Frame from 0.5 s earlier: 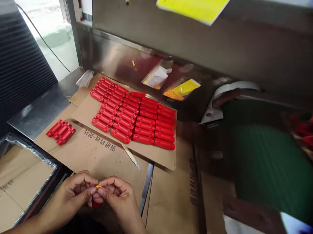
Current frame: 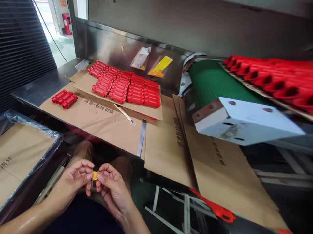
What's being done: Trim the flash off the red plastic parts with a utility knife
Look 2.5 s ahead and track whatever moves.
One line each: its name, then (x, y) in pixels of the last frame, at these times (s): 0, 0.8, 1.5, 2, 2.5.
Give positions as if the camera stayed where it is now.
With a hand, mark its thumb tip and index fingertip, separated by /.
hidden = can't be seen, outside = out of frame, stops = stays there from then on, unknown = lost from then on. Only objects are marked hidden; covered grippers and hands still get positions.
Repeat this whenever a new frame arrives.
left hand: (94, 174)/(95, 173) (81, 188)/(91, 177) (83, 196)/(92, 195) (95, 212)/(105, 210) (123, 147)/(131, 138)
right hand: (97, 174)/(100, 170) (83, 184)/(90, 174) (87, 209)/(86, 175) (94, 228)/(85, 183) (153, 163)/(150, 145)

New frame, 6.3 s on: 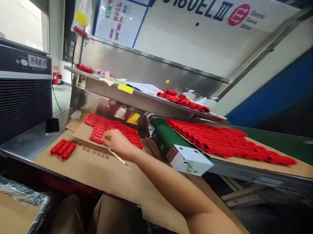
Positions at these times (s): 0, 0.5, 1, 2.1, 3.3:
white utility knife: (119, 159) (115, 159) (136, 202) (106, 229) (91, 227)
right hand: (102, 140)/(104, 143) (114, 164)/(116, 161) (132, 182)/(127, 199) (119, 210)/(102, 188) (140, 204)/(100, 194)

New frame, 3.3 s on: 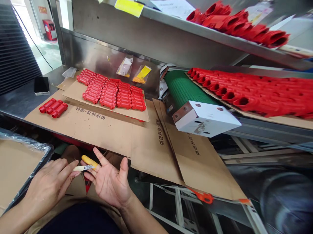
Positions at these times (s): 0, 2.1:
left hand: (75, 173)/(78, 162) (78, 119)/(80, 121)

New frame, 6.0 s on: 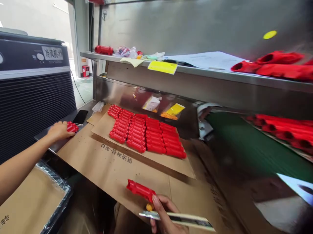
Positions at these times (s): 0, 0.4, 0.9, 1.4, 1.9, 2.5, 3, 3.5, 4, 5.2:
red plastic tube part: hidden (121, 232) outside outside outside (98, 230) (99, 230) (98, 232) outside outside
left hand: (75, 131)/(65, 125) outside/(110, 215) outside outside/(99, 232) (98, 229)/(97, 231) (99, 219)/(97, 207) (99, 221)/(99, 205) (99, 221)/(99, 206) (98, 224)/(99, 208) (106, 230)/(112, 223)

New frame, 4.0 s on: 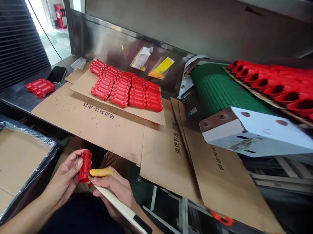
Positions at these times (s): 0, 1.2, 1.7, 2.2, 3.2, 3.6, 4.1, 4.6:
white utility knife: (122, 208) (121, 214) (122, 216) (105, 221) (119, 205) (122, 206) (129, 201) (133, 205)
red plastic tube part: (85, 166) (86, 172) (86, 171) (86, 171) (81, 163) (81, 164) (83, 165) (85, 164)
left hand: (84, 159)/(86, 151) (90, 161)/(97, 158) (90, 160)/(97, 157) (90, 159)/(97, 157) (79, 164)/(75, 158) (79, 163)/(75, 156) (82, 161)/(79, 155) (83, 164)/(81, 158)
right hand: (95, 190)/(93, 184) (89, 198)/(88, 194) (89, 201)/(86, 195) (85, 201)/(80, 193) (100, 183)/(98, 175) (102, 185)/(100, 177) (101, 180)/(99, 176) (103, 209)/(99, 201)

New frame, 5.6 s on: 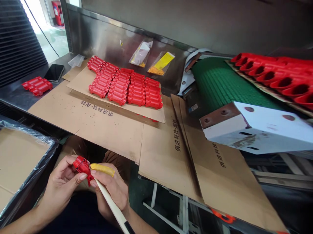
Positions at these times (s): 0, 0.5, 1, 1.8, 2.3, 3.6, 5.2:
white utility knife: (113, 207) (129, 170) (126, 210) (122, 207) (133, 213) (126, 205) hidden
red plastic tube part: (84, 168) (84, 181) (79, 167) (77, 169) (80, 167) (84, 166) hidden
left hand: (86, 170)/(83, 168) (82, 166)/(91, 158) (82, 166)/(84, 162) (85, 167)/(80, 162) (82, 169)/(76, 156) (85, 167)/(80, 156) (71, 78)/(62, 60)
right hand: (96, 181)/(92, 173) (105, 165)/(101, 164) (102, 185)/(97, 173) (100, 183)/(97, 177) (105, 217)/(97, 207) (112, 176)/(109, 169) unknown

